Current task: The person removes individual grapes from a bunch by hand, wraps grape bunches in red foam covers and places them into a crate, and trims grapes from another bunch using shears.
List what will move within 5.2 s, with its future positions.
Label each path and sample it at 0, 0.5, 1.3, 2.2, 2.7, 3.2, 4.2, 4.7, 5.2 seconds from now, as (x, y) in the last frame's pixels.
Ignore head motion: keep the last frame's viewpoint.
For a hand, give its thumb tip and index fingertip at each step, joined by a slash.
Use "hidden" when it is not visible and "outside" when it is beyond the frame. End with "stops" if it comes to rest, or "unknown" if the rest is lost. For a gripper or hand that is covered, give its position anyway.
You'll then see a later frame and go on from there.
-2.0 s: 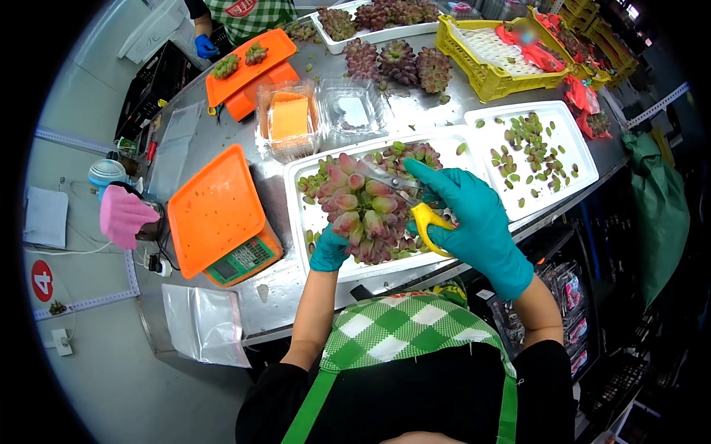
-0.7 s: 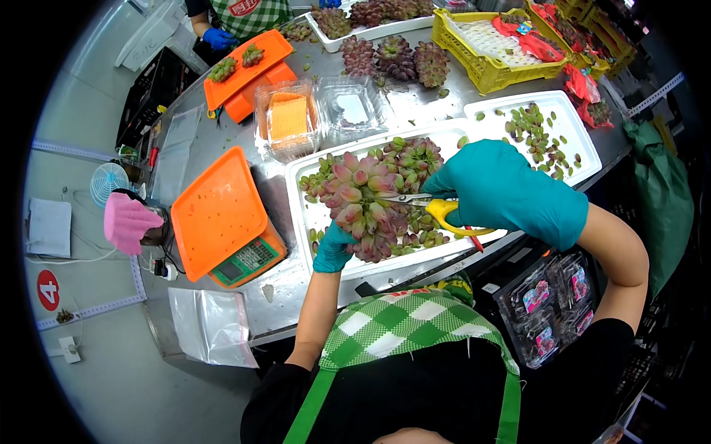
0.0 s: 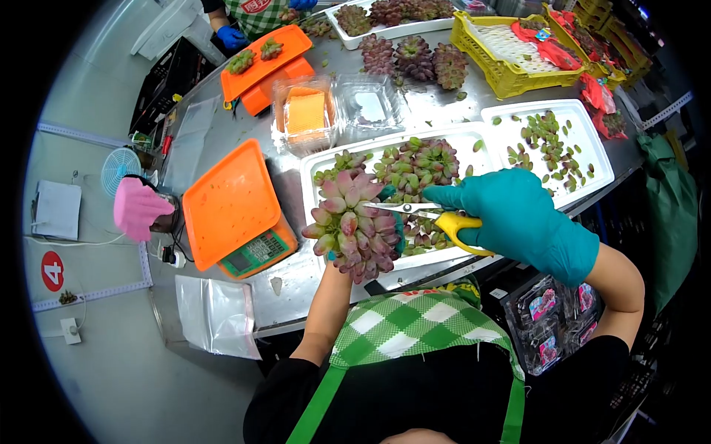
pink-green grape bunch: (353, 224) (368, 226) (378, 222) (419, 192) (384, 201) (376, 204) (371, 210) (395, 203) (400, 200)
yellow-handled scissors: (438, 216) (443, 228) (447, 212) (452, 193) (430, 184) (450, 228) (442, 225) (439, 196) (443, 195)
left hand: (329, 213)/(345, 178) (355, 199)/(378, 183) (365, 200)/(389, 188) (396, 197)/(387, 170) (341, 193)/(385, 166) (326, 194)/(375, 167) (355, 192)/(381, 178) (365, 204)/(383, 185) (347, 180)/(374, 162)
right hand: (457, 227)/(436, 196) (460, 239)/(446, 206) (465, 224)/(454, 201) (441, 190)/(431, 178) (419, 192)/(420, 171) (458, 239)/(444, 209) (449, 237)/(440, 207) (425, 209)/(433, 180) (441, 188)/(423, 183)

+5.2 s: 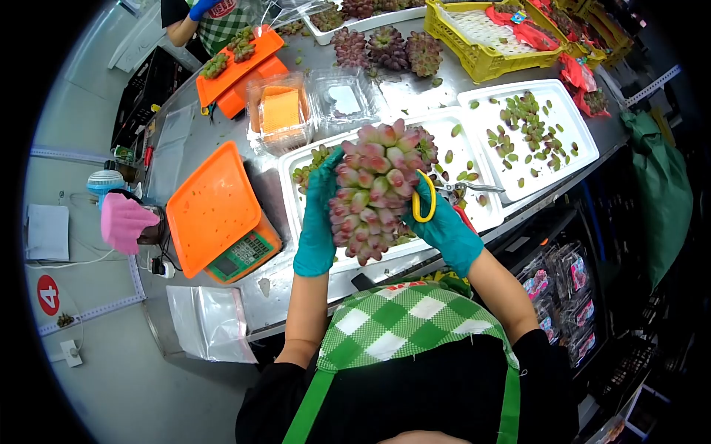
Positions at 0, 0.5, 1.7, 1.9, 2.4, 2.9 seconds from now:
pink-green grape bunch: (375, 189) (350, 194) (339, 202) (338, 201) (338, 207) (347, 207)
yellow-handled scissors: (420, 181) (396, 174) (398, 177) (389, 204) (384, 219) (375, 202)
left hand: (318, 173)/(346, 153) (309, 185)/(344, 162) (290, 202)/(335, 167) (287, 204)/(335, 169) (301, 200)/(335, 174) (310, 197)/(340, 175)
right hand: (416, 173)/(399, 171) (384, 192)/(389, 152) (386, 197)/(390, 149) (375, 226)/(379, 173) (376, 237)/(370, 183) (370, 217)/(367, 181)

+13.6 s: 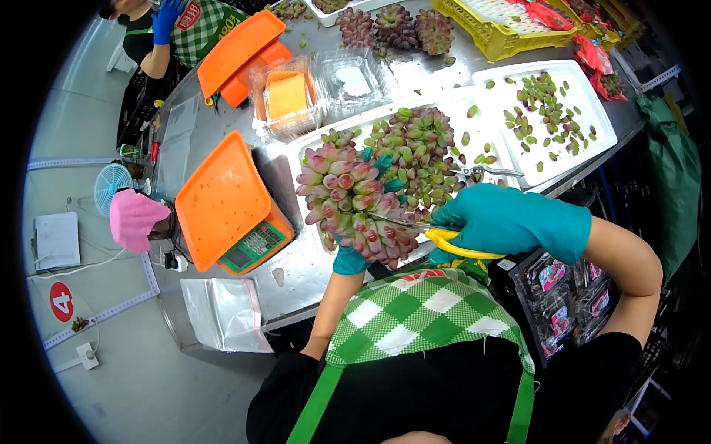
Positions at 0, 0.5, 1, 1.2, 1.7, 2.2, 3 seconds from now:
pink-green grape bunch: hidden hidden (375, 180) (392, 174) (382, 176) (356, 191) (361, 195)
yellow-handled scissors: (429, 232) (427, 239) (422, 184) (427, 168) (424, 166) (433, 182) (428, 203)
right hand: (436, 246)/(454, 238) (441, 256)/(462, 239) (410, 204)/(413, 154) (418, 177)/(420, 153) (415, 177)/(412, 150) (456, 196)/(425, 153) (458, 217)/(439, 163)

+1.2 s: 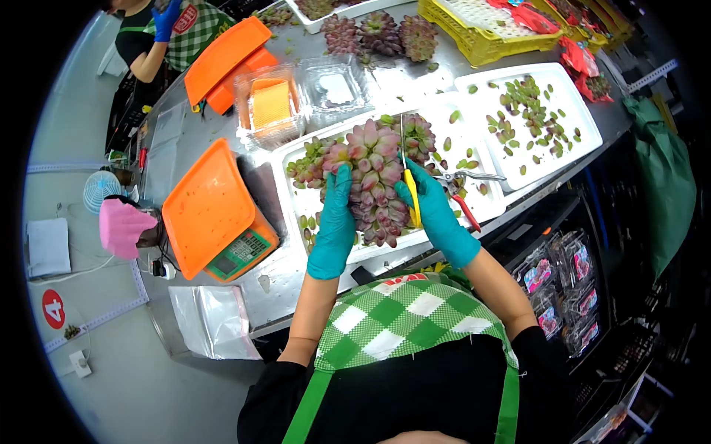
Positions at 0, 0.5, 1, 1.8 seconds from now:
pink-green grape bunch: (372, 181) (361, 183) (336, 199) (341, 203)
yellow-handled scissors: (407, 174) (403, 173) (409, 190) (404, 210)
left hand: (339, 172)/(349, 162) (316, 180)/(353, 147) (304, 185)/(325, 149) (310, 189)/(329, 158)
right hand: (397, 183)/(399, 160) (394, 184)/(391, 158) (432, 203)/(399, 161) (434, 223)/(414, 171)

